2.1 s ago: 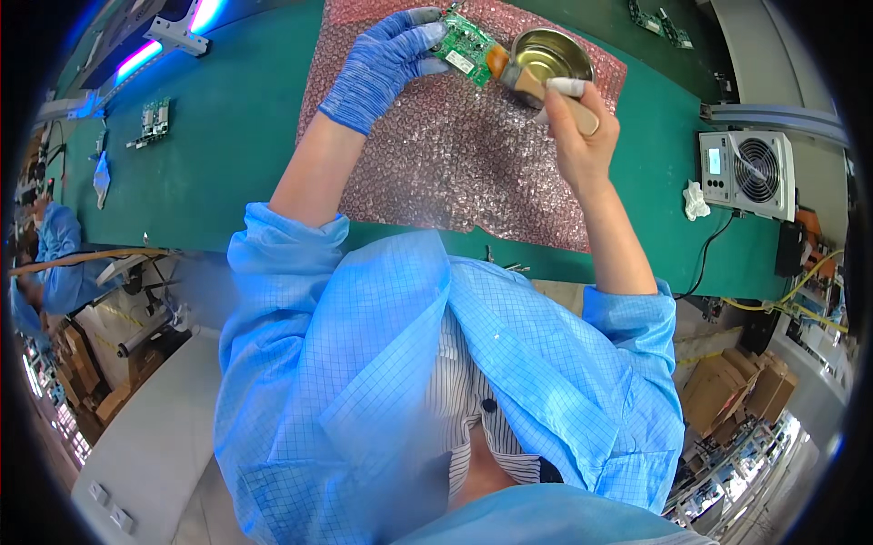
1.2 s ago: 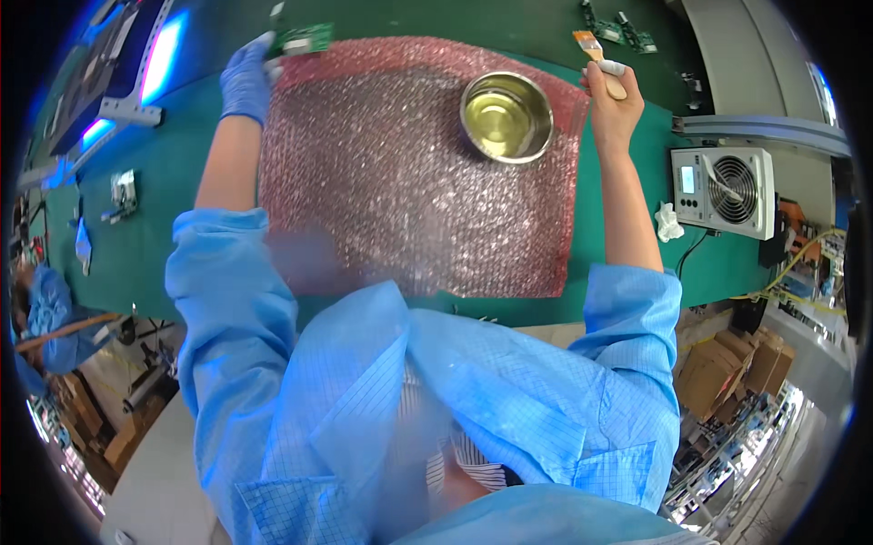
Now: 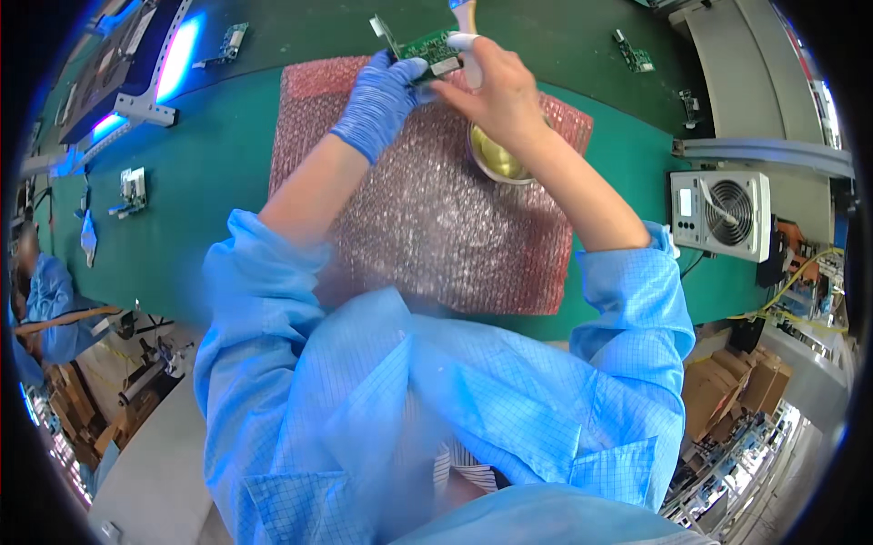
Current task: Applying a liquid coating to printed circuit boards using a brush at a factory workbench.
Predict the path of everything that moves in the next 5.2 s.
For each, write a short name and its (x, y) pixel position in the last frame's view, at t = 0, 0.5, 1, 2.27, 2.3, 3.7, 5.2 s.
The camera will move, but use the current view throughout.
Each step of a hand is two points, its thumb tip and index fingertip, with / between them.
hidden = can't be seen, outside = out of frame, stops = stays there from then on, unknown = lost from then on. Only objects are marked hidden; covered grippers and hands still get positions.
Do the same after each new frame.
wooden-handled brush: (467, 25) (552, 162) (561, 156) (499, 212) (501, 211) (493, 183) (630, 43)
green circuit board: (428, 53) (386, 137) (400, 136) (432, 162) (432, 161) (419, 145) (248, 34)
left hand: (421, 53)/(420, 42) (360, 135)/(354, 114) (359, 133)/(365, 109) (406, 135)/(416, 118) (406, 134)/(415, 117) (385, 124)/(391, 97) (247, 59)/(242, 55)
right hand: (450, 79)/(464, 44) (574, 153)/(568, 158) (586, 152)/(578, 152) (519, 204)/(514, 198) (520, 204)/(515, 196) (517, 178)/(511, 173) (593, 53)/(625, 44)

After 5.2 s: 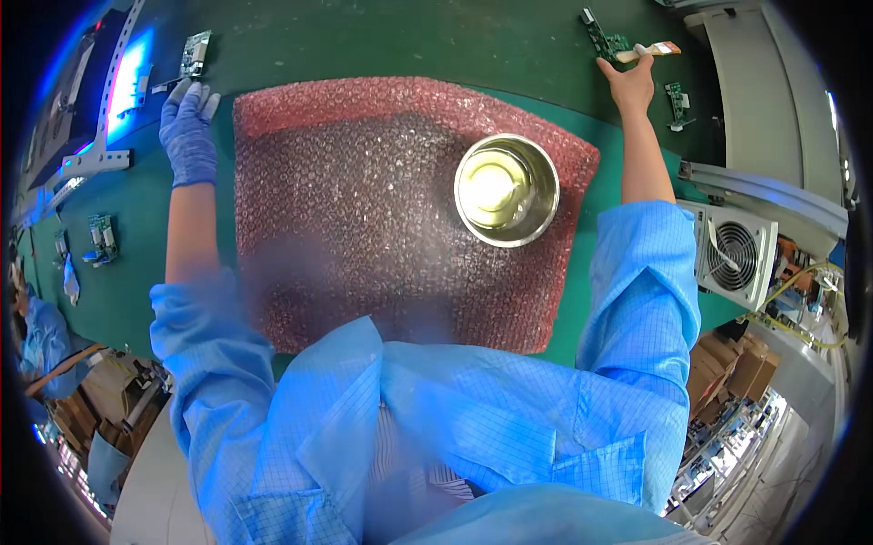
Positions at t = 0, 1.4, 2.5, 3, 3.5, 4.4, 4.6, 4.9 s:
wooden-handled brush: (645, 52) (548, 203) (497, 259) (493, 289) (476, 296) (483, 273) (491, 255) (472, 261)
green circuit board: (195, 56) (144, 104) stops
green circuit board: (610, 44) (366, 141) (436, 197) (422, 177) (421, 177) (411, 172) (411, 154) (407, 141)
left hand: (197, 87)/(191, 81) (311, 199)/(314, 157) (408, 229)/(424, 192) (391, 209)/(400, 175) (389, 205)/(397, 173) (364, 208)/(377, 167) (355, 199)/(359, 166) (348, 185)/(347, 149)
right hand: (602, 59)/(639, 52) (573, 197)/(567, 200) (518, 268)/(510, 238) (512, 290)/(507, 272) (485, 295)/(484, 279) (511, 272)/(504, 260) (513, 261)/(508, 254) (493, 265)/(489, 260)

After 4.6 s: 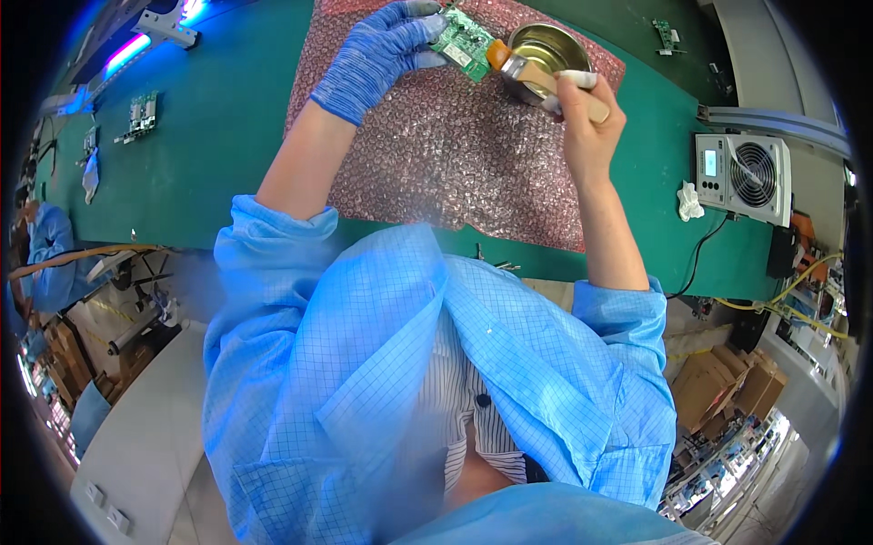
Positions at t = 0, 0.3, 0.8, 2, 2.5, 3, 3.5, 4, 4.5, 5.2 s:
wooden-handled brush: (543, 79) (527, 80) (623, 34) outside outside (587, 91) (612, 95) (603, 83) (542, 75) (534, 114)
green circuit board: (467, 44) (463, 33) outside outside stops
green circuit board: (667, 37) (667, 37) (667, 37) outside (433, 58) (398, 87) (418, 77) (476, 78) (474, 97) (465, 83)
left hand: (432, 23)/(436, 9) (426, 17)/(426, 2) outside outside (419, 19)/(424, 17) (355, 54)/(376, 60) (373, 47)/(391, 48) (445, 33)/(458, 35) (459, 41)/(469, 44) (451, 44)/(457, 42)
right hand: (563, 80)/(557, 84) (546, 80)/(541, 84) (623, 43)/(621, 42) outside (487, 16)/outside (609, 87)/(602, 89) (636, 93)/(627, 94) (636, 88)/(622, 82) (572, 77)/(559, 62) (554, 104)/(546, 104)

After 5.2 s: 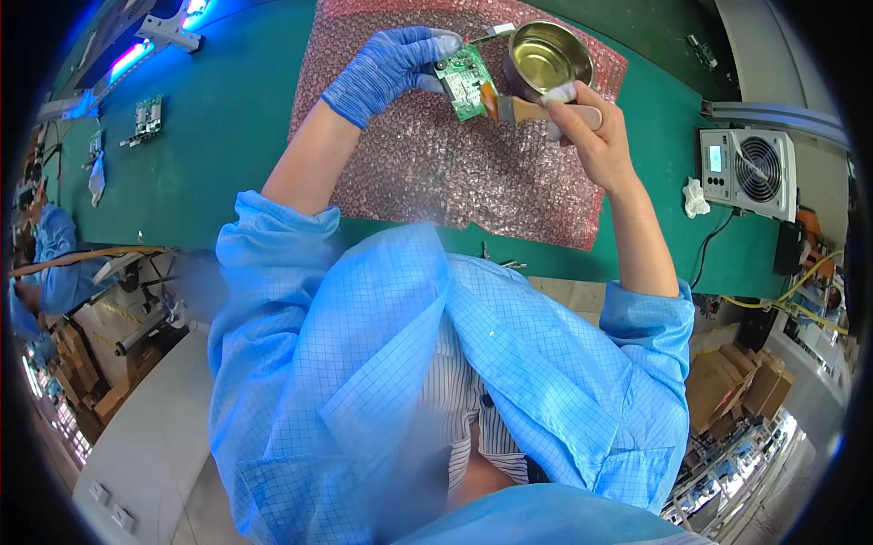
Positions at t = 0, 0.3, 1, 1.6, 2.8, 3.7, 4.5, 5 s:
wooden-handled brush: (536, 110) (534, 83) (521, 108) (546, 68) (510, 77) (695, 33) outside outside
green circuit board: (467, 82) (467, 74) (463, 71) (469, 76) (454, 28) outside stops
green circuit board: (703, 52) (703, 52) (703, 52) (703, 52) (703, 52) (678, 33) outside (364, 32)
left hand: (452, 43)/(459, 42) (447, 38)/(454, 34) (447, 36)/(451, 30) (452, 39)/(458, 29) (412, 8)/(415, 1) outside outside (371, 24)/(350, 7)
right hand: (555, 101)/(548, 101) (560, 81)/(550, 80) (530, 100)/(528, 99) (574, 71)/(563, 68) (535, 68)/(528, 74) (678, 43)/(690, 36) outside outside

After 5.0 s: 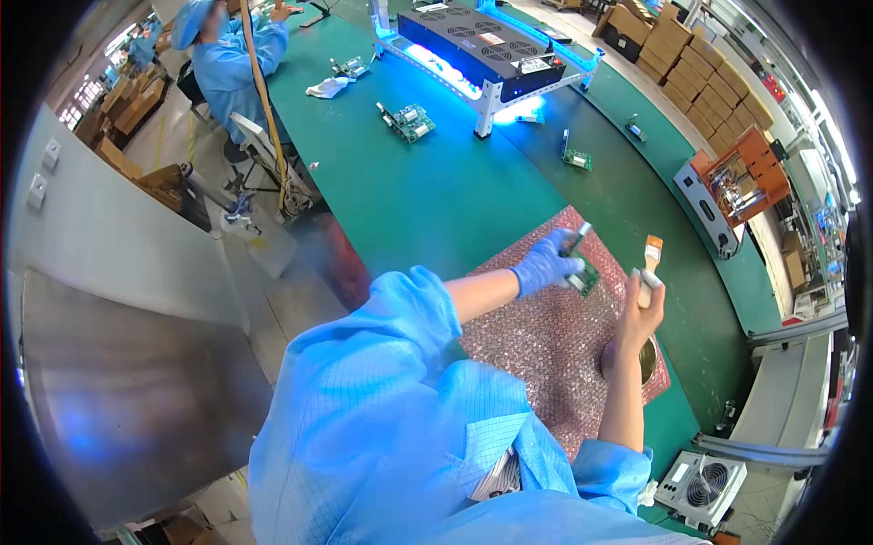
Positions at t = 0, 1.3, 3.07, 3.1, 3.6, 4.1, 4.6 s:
wooden-handled brush: (649, 267) (651, 400) (623, 354) (621, 350) (614, 361) stops
green circuit board: (581, 271) (591, 305) (599, 343) (599, 343) (600, 334) (599, 334) (608, 314)
left hand: (580, 264)/(578, 240) (576, 272)/(581, 273) (605, 310)/(604, 306) (605, 310)/(605, 306) (604, 308)/(605, 303) (604, 306)/(607, 302) (599, 288)/(601, 279)
right hand: (635, 279)/(642, 275) (663, 405)/(659, 402) (627, 367)/(626, 360) (624, 365)/(624, 358) (619, 370)/(618, 365) (630, 373)/(625, 367) (628, 366)/(623, 364)

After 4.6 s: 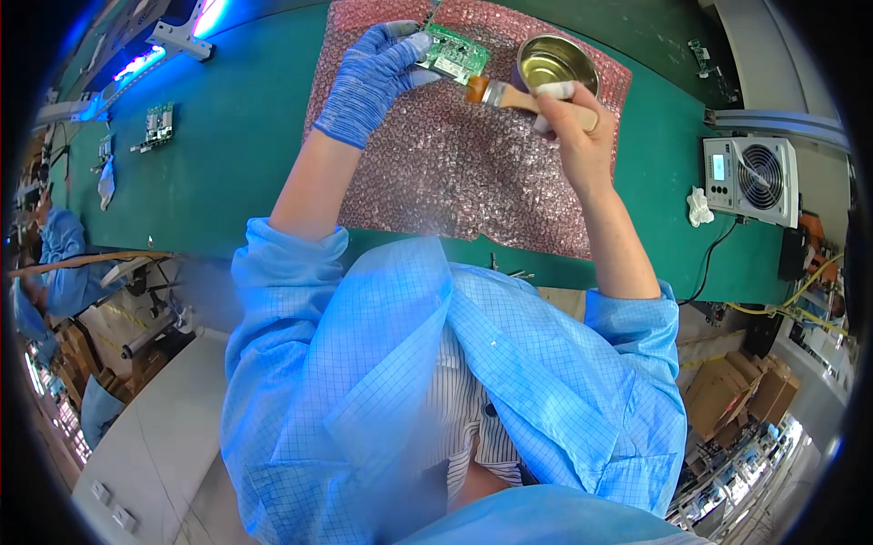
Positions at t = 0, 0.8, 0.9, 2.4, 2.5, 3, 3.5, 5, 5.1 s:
wooden-handled brush: (527, 101) (651, 51) (668, 52) (491, 12) (552, 33) (595, 103) (625, 103) (531, 93) (522, 108)
green circuit board: (454, 56) outside outside outside outside hidden hidden hidden hidden
green circuit board: (703, 57) (703, 57) (703, 57) (428, 124) (411, 121) (429, 104) (449, 95) (484, 106) (479, 96)
left hand: (420, 41)/(419, 28) outside outside (414, 59)/(435, 69) (389, 63)/(413, 72) (388, 78)/(405, 70) (408, 65)/(424, 60) (469, 64)/(474, 56) (466, 62)/(471, 53)
right hand: (546, 92)/(539, 95) (647, 47)/(647, 52) (658, 50)/(662, 56) (505, 64)/(500, 36) (546, 64)/(547, 40) (617, 100)/(610, 101) (648, 100)/(637, 101) (550, 101)/(542, 94) (539, 113)/(533, 104)

